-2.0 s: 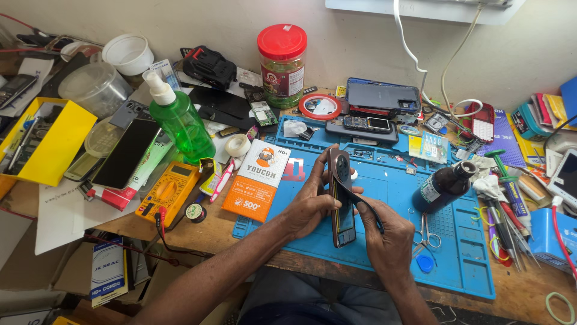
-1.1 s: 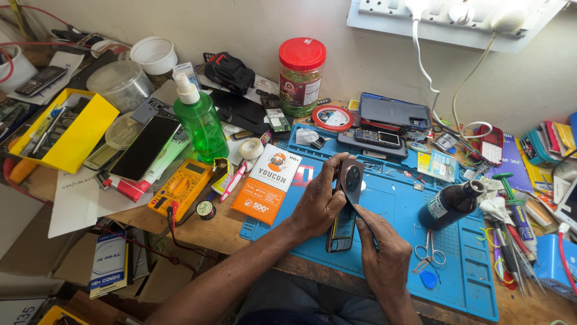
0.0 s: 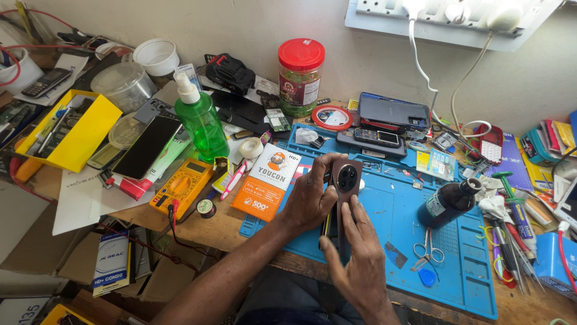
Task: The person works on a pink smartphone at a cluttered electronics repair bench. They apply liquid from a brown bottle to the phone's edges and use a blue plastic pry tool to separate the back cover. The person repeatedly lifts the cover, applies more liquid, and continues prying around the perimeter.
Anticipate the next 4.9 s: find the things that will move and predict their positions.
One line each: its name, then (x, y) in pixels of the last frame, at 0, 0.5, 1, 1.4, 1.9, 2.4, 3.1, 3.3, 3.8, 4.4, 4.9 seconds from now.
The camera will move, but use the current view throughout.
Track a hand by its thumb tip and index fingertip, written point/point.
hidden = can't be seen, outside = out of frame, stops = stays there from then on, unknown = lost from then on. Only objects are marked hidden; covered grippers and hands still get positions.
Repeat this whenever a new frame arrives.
pink smartphone: (342, 207) (347, 212) (346, 213) (348, 213) (348, 215) (354, 202) (347, 205) (346, 207) (345, 204) stops
thin dark blue plastic pry sheet: (395, 255) (395, 255) (395, 255) (395, 255) (395, 255) (396, 254) (397, 253) (396, 252) (395, 251) (413, 221) (390, 211)
left hand: (331, 187)/(337, 155) (341, 198)/(346, 167) (336, 197)/(347, 169) (339, 198)/(350, 169) (351, 211)/(356, 163) (354, 199)/(365, 148) (341, 197)/(348, 191) (341, 201)/(348, 201) (338, 197)/(343, 196) (344, 212)/(337, 198) (342, 210)/(339, 203)
right hand: (329, 240)/(346, 206) (337, 232)/(361, 196) (335, 231)/(359, 199) (338, 229)/(360, 199) (351, 225)/(359, 199) (367, 220)/(366, 198) (398, 263)/(402, 247) (397, 265)/(398, 249) (401, 265)/(397, 245) (414, 236)/(414, 221) (404, 211)/(399, 196)

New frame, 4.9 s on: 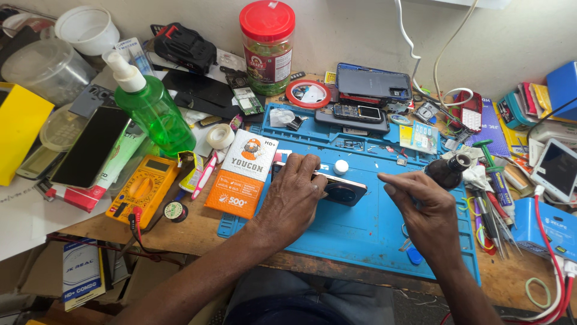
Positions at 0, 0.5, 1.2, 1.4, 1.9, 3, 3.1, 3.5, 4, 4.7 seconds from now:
thin dark blue plastic pry sheet: (374, 193) (350, 184) (340, 183) (339, 184) (340, 189) (339, 187) (340, 187) (351, 191) hidden hidden
left hand: (323, 195)/(319, 187) (310, 195)/(320, 189) (311, 195)/(327, 185) (310, 195)/(324, 188) (309, 195)/(324, 190) (322, 191)/(324, 187) stops
right hand: (387, 191)/(382, 176) (362, 188)/(359, 175) (351, 190)/(348, 179) (352, 190)/(348, 181) (354, 196)/(351, 187) (353, 191)/(357, 188) (355, 191)/(357, 187) (361, 198)/(365, 193) (361, 201)/(365, 196) (353, 192)/(356, 191)

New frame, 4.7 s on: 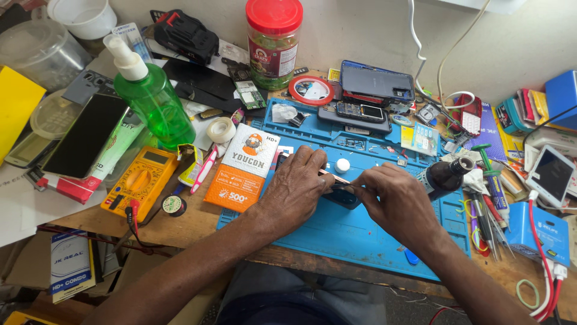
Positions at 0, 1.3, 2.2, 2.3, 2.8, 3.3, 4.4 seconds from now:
pink smartphone: (324, 182) (340, 173) (342, 158) (342, 159) (344, 167) (329, 154) (332, 167)
thin dark blue plastic pry sheet: hidden (390, 177) (378, 148) (377, 148) (387, 149) (365, 178) hidden
left hand: (323, 186)/(325, 184) (338, 170)/(331, 166) (330, 141)/(332, 162) (331, 142)/(330, 163) (337, 154)/(325, 172) (314, 147)/(315, 162) (340, 171)/(342, 104)
right hand: (355, 189)/(358, 187) (385, 184)/(391, 179) (376, 155)/(379, 153) (375, 153)/(377, 152) (378, 151)/(378, 152) (366, 180)/(373, 162) (341, 155)/(352, 117)

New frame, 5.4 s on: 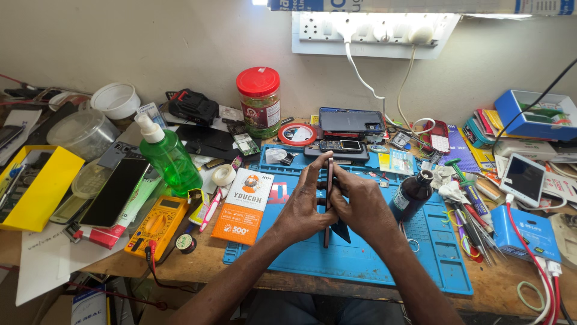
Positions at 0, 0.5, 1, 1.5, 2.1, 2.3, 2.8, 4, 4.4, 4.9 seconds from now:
pink smartphone: (330, 202) (328, 204) (319, 207) (324, 215) (311, 229) stops
thin dark blue plastic pry sheet: (341, 230) (339, 234) (337, 235) (335, 236) (355, 212) stops
left hand: (337, 212)/(330, 151) (337, 213)/(327, 156) (311, 199)/(314, 175) (321, 237)/(319, 195) (301, 251)/(315, 211) (308, 254)/(315, 212) (322, 252)/(325, 218) (309, 257)/(305, 217) (308, 258)/(303, 215) (307, 260)/(299, 220)
right hand: (333, 190)/(331, 160) (331, 192)/(328, 165) (342, 209)/(338, 189) (336, 227)/(336, 211) (362, 248)/(360, 230) (365, 245)/(362, 231) (369, 245)/(368, 231) stops

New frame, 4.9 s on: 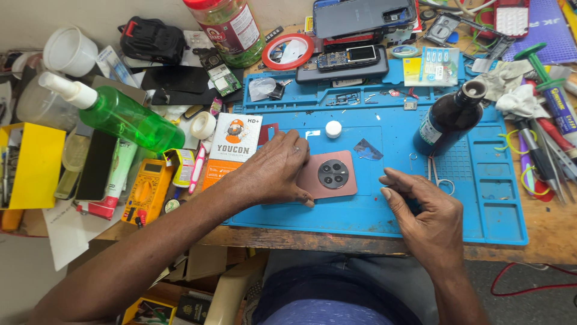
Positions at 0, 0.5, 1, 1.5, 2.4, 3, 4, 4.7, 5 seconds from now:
pink smartphone: (309, 178) (309, 178) (309, 178) (309, 178) (309, 178) (308, 177) (300, 152) (305, 148) (316, 140)
left hand: (309, 210)/(299, 164) (305, 208)/(303, 158) (304, 209)/(305, 155) (268, 205)/(276, 162) (265, 205)/(269, 162) (281, 204)/(285, 161) (255, 145)/(312, 123) (279, 137)/(327, 137) (294, 128)/(339, 130)
right hand: (385, 192)/(388, 170) (384, 193)/(387, 171) (383, 194)/(387, 173) (392, 193)/(395, 172) (387, 193)/(391, 172) (383, 192)/(386, 171) (349, 189)/(339, 169) (324, 204)/(321, 190) (343, 194)/(336, 184)

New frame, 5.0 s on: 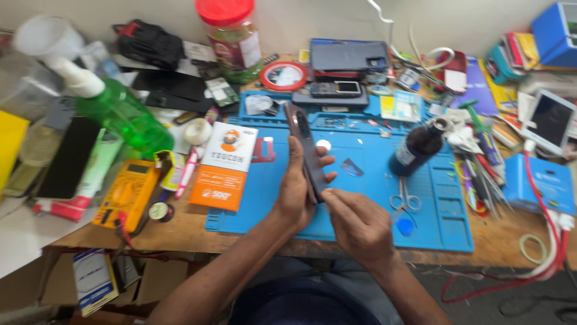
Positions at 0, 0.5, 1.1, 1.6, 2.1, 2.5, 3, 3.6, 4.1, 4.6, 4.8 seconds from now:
pink smartphone: (306, 153) (311, 156) (315, 158) (315, 159) (308, 156) (312, 151) (308, 154) (310, 157) (311, 157) (314, 161) (316, 162)
small metal blade: (397, 216) (397, 216) (397, 216) (397, 216) (397, 216) hidden hidden hidden (374, 195) (334, 176) (333, 176)
left hand: (286, 142)/(321, 149) (292, 144)/(329, 152) (298, 147)/(333, 155) (303, 148)/(322, 139) (283, 144)/(321, 139) (284, 134)/(327, 131) (276, 136)/(321, 131) (284, 142)/(316, 130) (297, 143)/(319, 132) (307, 153)/(304, 122) (309, 154)/(305, 123)
right hand: (329, 203)/(326, 192) (326, 208)/(322, 193) (330, 206)/(326, 193) (329, 211)/(326, 197) (414, 222)/(417, 208) (398, 234)/(394, 220) (418, 237)/(398, 215) (413, 233)/(396, 216) (383, 211)/(374, 197) (340, 175)/(349, 160) (338, 176)/(346, 166)

